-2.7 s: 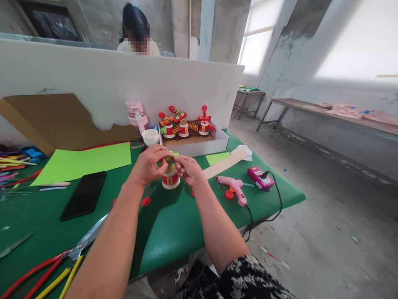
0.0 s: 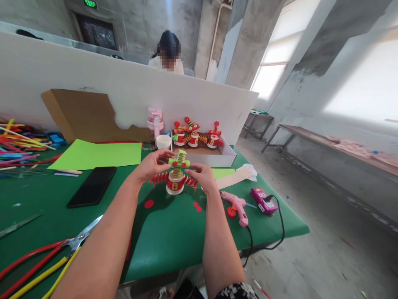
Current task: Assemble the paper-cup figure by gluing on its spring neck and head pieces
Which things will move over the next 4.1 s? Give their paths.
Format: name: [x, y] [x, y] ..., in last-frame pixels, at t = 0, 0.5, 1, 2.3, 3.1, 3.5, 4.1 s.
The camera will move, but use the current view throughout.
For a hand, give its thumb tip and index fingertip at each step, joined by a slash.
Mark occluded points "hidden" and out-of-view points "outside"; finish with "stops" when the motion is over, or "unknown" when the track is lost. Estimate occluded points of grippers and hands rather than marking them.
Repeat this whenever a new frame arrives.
large red paper circle: [149, 203] [149, 203] [149, 203] hidden [156, 178] [164, 181] [174, 203]
left hand: [173, 164]/[175, 156] [173, 163]/[175, 150] [159, 146]/[159, 145] [146, 204]/[148, 208] [157, 182]/[153, 182] [159, 181]/[155, 181] [155, 160]/[152, 156]
right hand: [184, 169]/[184, 167] [186, 167]/[186, 164] [197, 154]/[193, 161] [167, 170]/[168, 182] [171, 164]/[163, 170] [163, 176]/[162, 177] [182, 159]/[179, 169]

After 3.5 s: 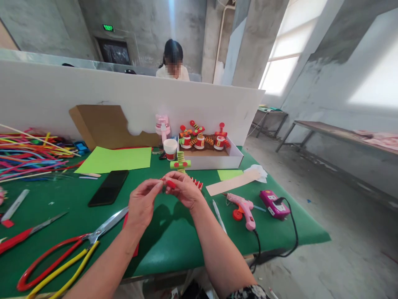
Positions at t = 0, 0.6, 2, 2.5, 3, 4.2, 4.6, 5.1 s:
red paper-cup figure with spring neck and green head: [181, 168] [181, 168] [181, 181] [179, 180] stops
pink hot glue gun: [243, 205] [243, 205] [244, 208] [256, 187] [210, 161] [204, 159] stops
large red paper circle: [169, 183] [179, 205] stops
left hand: [163, 182]/[160, 183] [160, 163]/[158, 160] [188, 165]/[184, 160] [190, 166]/[186, 161] stops
right hand: [165, 178]/[166, 179] [185, 162]/[182, 171] [249, 209]/[253, 218] [250, 201]/[255, 203] [206, 165]/[206, 171] stops

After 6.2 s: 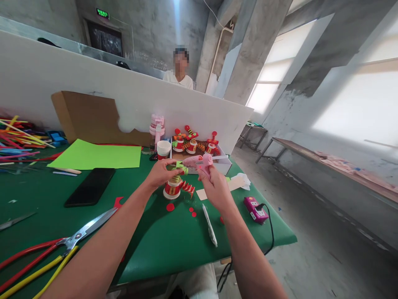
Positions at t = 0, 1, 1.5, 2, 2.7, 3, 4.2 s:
pink hot glue gun: [202, 163] [210, 162] [212, 162] [205, 163] [202, 162] stops
right hand: [200, 169]/[200, 176] [207, 164]/[207, 173] [213, 163]/[209, 169] [201, 167]/[202, 175] [200, 167]/[199, 174] [198, 167]/[197, 172] [198, 168]/[201, 177]

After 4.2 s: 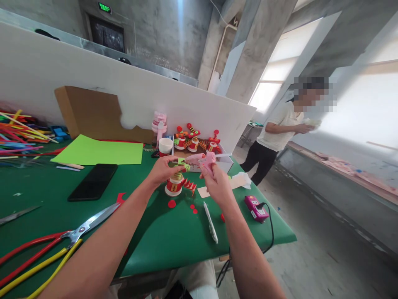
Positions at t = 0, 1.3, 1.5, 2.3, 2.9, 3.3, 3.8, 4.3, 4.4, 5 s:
pink hot glue gun: [205, 161] [206, 160] [212, 156] [253, 191] [234, 207] [236, 211] stops
left hand: [187, 167]/[184, 162] [187, 167]/[184, 163] [187, 167]/[183, 161] [187, 167]/[182, 161] [187, 168]/[182, 161] [188, 165]/[182, 161] [185, 165]/[182, 163] [180, 169]/[181, 162] [177, 170]/[176, 160] [169, 205]/[168, 207]
right hand: [201, 166]/[204, 175] [203, 163]/[204, 170] [209, 157]/[207, 163] [243, 194]/[246, 196] [230, 211]/[233, 222] [206, 176]/[205, 175] [183, 171]/[183, 158] [178, 168]/[179, 160] [178, 167]/[179, 160] [179, 164]/[179, 160]

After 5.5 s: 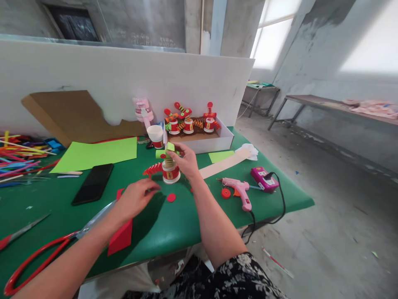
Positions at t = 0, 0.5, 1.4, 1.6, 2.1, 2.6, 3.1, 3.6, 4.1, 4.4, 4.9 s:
large red paper circle: [171, 198] [170, 199] [156, 140] [159, 140] [165, 141] [166, 142] [167, 144] [168, 145] stops
left hand: [159, 191]/[164, 193] [169, 199]/[171, 198] [158, 138]/[157, 141] [164, 137]/[162, 141] [170, 142]/[166, 145] [170, 142]/[164, 143] [171, 144]/[166, 145] [171, 144]/[166, 146] [170, 145]/[167, 146] [171, 145]/[168, 145] [163, 134]/[161, 131]

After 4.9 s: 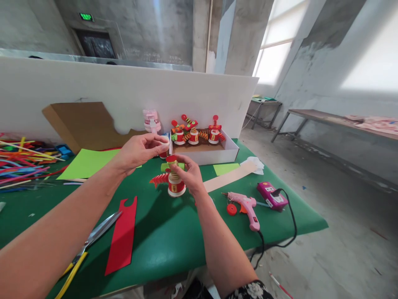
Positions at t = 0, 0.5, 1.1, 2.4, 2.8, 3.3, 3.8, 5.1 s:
large red paper circle: [172, 158] [171, 154] [173, 155] [169, 153] [169, 155] [173, 154] [176, 157] [180, 147]
left hand: [171, 147]/[168, 144] [178, 156]/[170, 159] [179, 156]/[170, 158] [171, 147]/[168, 149] [157, 144]/[156, 146] [124, 160]/[129, 160] [148, 171]/[152, 169] [155, 176]/[159, 176]
right hand: [168, 163]/[171, 156] [169, 163]/[171, 156] [171, 161]/[172, 157] [172, 162]/[173, 153] [180, 155]/[177, 151] [175, 176]/[180, 162] [178, 166]/[179, 157] [180, 163]/[183, 161]

